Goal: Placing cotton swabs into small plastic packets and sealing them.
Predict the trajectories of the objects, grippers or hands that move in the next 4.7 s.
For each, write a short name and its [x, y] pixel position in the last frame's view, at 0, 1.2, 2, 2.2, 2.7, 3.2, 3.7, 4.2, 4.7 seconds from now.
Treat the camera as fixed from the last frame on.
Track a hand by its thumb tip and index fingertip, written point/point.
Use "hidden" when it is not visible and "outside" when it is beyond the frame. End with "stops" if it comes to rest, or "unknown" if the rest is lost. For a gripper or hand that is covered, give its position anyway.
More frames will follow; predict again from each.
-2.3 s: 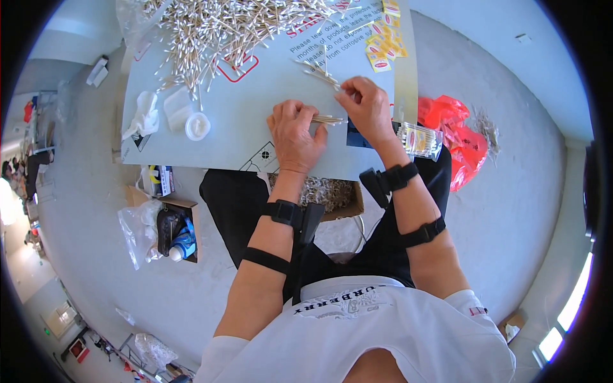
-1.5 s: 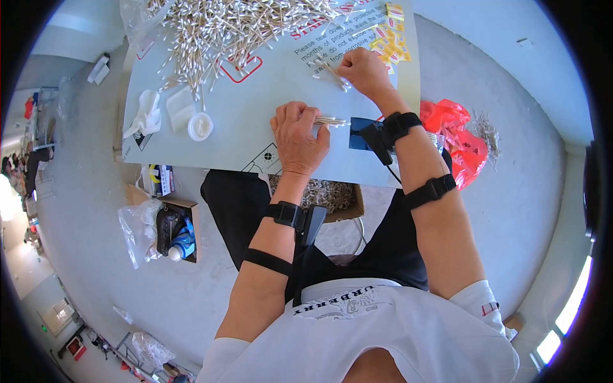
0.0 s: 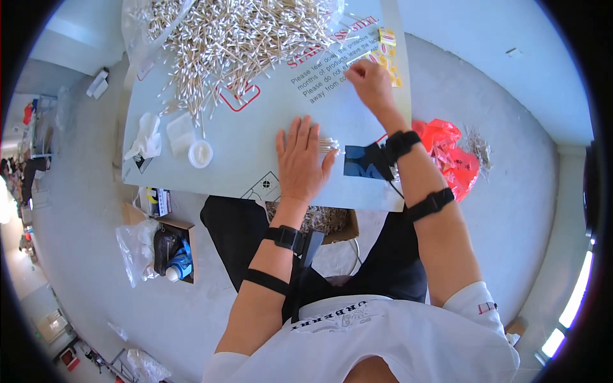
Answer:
bunch of cotton swabs: [325, 146] [327, 144] [337, 152] [339, 136] [338, 143] [345, 149] [343, 149] stops
left hand: [331, 151]/[316, 125] [332, 151]/[317, 125] [347, 162]/[327, 126] [344, 139]/[320, 109] [327, 137]/[311, 116] [348, 177]/[342, 141] [341, 158]/[336, 127] [338, 160]/[342, 129] [341, 172]/[334, 133]
right hand: [344, 74]/[350, 74] [331, 67]/[332, 67] [367, 152]/[368, 148] [368, 146]/[365, 136] [368, 131]/[361, 117] [368, 144]/[368, 132] [349, 180]/[354, 171] [352, 173]/[354, 168] [352, 161]/[355, 155]

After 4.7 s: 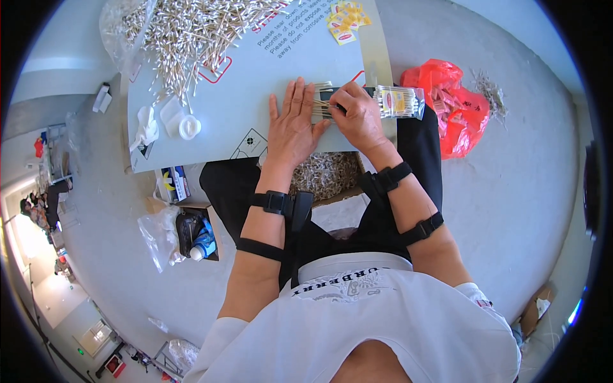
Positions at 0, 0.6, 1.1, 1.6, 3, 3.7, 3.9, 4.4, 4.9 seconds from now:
left hand: [326, 120]/[309, 84] [328, 120]/[308, 85] [329, 120]/[307, 84] [312, 112]/[300, 85] [321, 122]/[313, 102] [321, 121]/[315, 93] [310, 106]/[293, 79] [297, 87]/[287, 69] [303, 111]/[307, 99]
right hand: [334, 107]/[334, 100] [332, 97]/[336, 95] [337, 98]/[338, 97] [330, 96]/[339, 95] [331, 97]/[330, 90] [326, 84]/[329, 82] [339, 75]/[337, 70] [348, 79]/[345, 69] [331, 86]/[332, 84]

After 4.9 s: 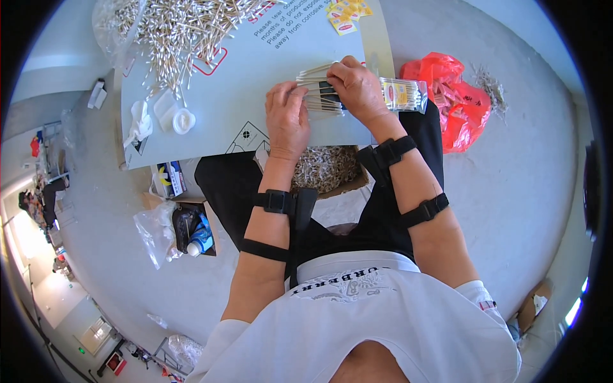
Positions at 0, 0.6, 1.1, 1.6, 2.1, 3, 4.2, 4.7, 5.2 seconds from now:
bunch of cotton swabs: [319, 95] [316, 99] [321, 98] [326, 98] [327, 99] [323, 100] [330, 94] [340, 94] [345, 94]
left hand: [301, 104]/[306, 91] [301, 95]/[305, 92] [307, 85]/[311, 67] [327, 113]/[315, 79] [337, 118]/[318, 79] [297, 84]/[279, 65] [310, 79]/[292, 60] [316, 74]/[308, 55] [352, 119]/[337, 77]
right hand: [330, 78]/[331, 75] [329, 101]/[330, 99] [350, 85]/[346, 81] [346, 90]/[346, 82] [337, 86]/[339, 85] [344, 73]/[345, 59] [348, 75]/[347, 56] [362, 77]/[363, 60] [354, 111]/[349, 77]

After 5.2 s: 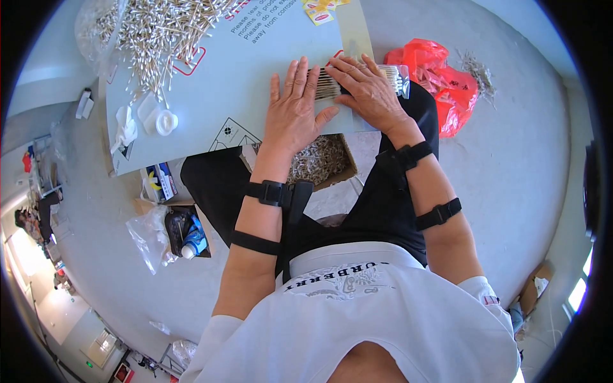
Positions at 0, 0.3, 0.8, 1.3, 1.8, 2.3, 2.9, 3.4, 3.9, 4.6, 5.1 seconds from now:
bunch of cotton swabs: [326, 83] [325, 83] [325, 83] [325, 83] [324, 83] [325, 83] [324, 84] [327, 83] [345, 81] [343, 81] [358, 80]
clear swab packet with yellow label: [394, 80] [394, 80] [394, 80] [394, 80] [394, 80] [393, 80] [397, 80] [372, 80] [371, 81] [377, 79] [390, 73]
dark plastic guide strip: [346, 81] [346, 81] [346, 81] [346, 81] [346, 81] [346, 81] [346, 81] [346, 81] [346, 81] [346, 81] [308, 85]
right hand: [335, 100]/[329, 66] [348, 84]/[347, 55] [339, 93]/[338, 82] [340, 87]/[343, 82] [339, 85]/[340, 83] [344, 88]/[340, 70] [341, 93]/[336, 65] [378, 73]/[377, 55] [378, 73]/[375, 59] [397, 67]/[392, 62] [375, 69]/[375, 68]

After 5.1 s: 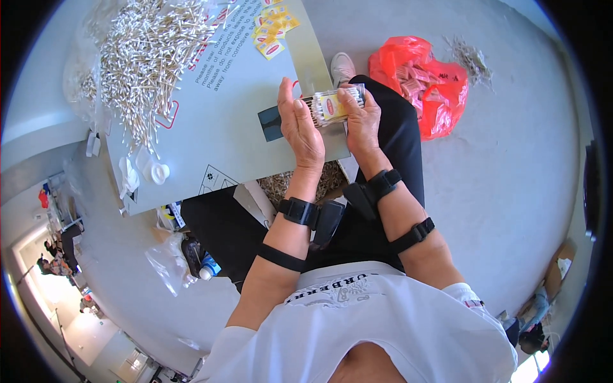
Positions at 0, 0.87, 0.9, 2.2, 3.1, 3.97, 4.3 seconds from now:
bunch of cotton swabs: [319, 109] [347, 99] [347, 99] hidden hidden hidden hidden
clear swab packet with yellow label: [337, 103] [351, 98] [351, 98] [358, 97] stops
left hand: [296, 99]/[287, 79] [308, 94]/[310, 76] [310, 93]/[312, 75] [289, 90]/[310, 87] [289, 90]/[306, 93] [291, 90]/[309, 92] [298, 95]/[316, 96]
right hand: [341, 89]/[342, 87] [331, 99]/[342, 91] [330, 100]/[340, 91] [336, 97]/[344, 88] [334, 101]/[342, 90] [341, 98]/[345, 91] [341, 99]/[343, 93]

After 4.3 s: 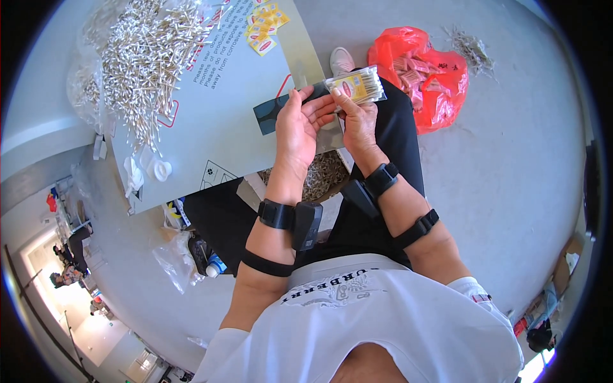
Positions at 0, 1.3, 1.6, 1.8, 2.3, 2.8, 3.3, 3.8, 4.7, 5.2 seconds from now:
clear swab packet with yellow label: [355, 87] [401, 78] [354, 121] [333, 141] [307, 139] [297, 138] [295, 138] [291, 139] stops
dark plastic guide strip: [271, 114] [331, 103] [303, 96] stops
left hand: [291, 88]/[311, 89] [378, 54]/[379, 56] [339, 123]/[356, 103] [320, 150]/[321, 137] [291, 143]/[288, 141] [292, 138]/[286, 135] [293, 135]/[281, 135] [285, 143]/[277, 141] [278, 138]/[270, 135] [278, 136]/[271, 134]
right hand: [335, 90]/[338, 85] [394, 70]/[398, 71] [351, 102]/[348, 108] [325, 119]/[323, 129] [301, 122]/[302, 137] [304, 136]/[305, 128] [300, 136]/[305, 130] [298, 131]/[300, 129] [297, 128]/[303, 122] [299, 136]/[295, 122]

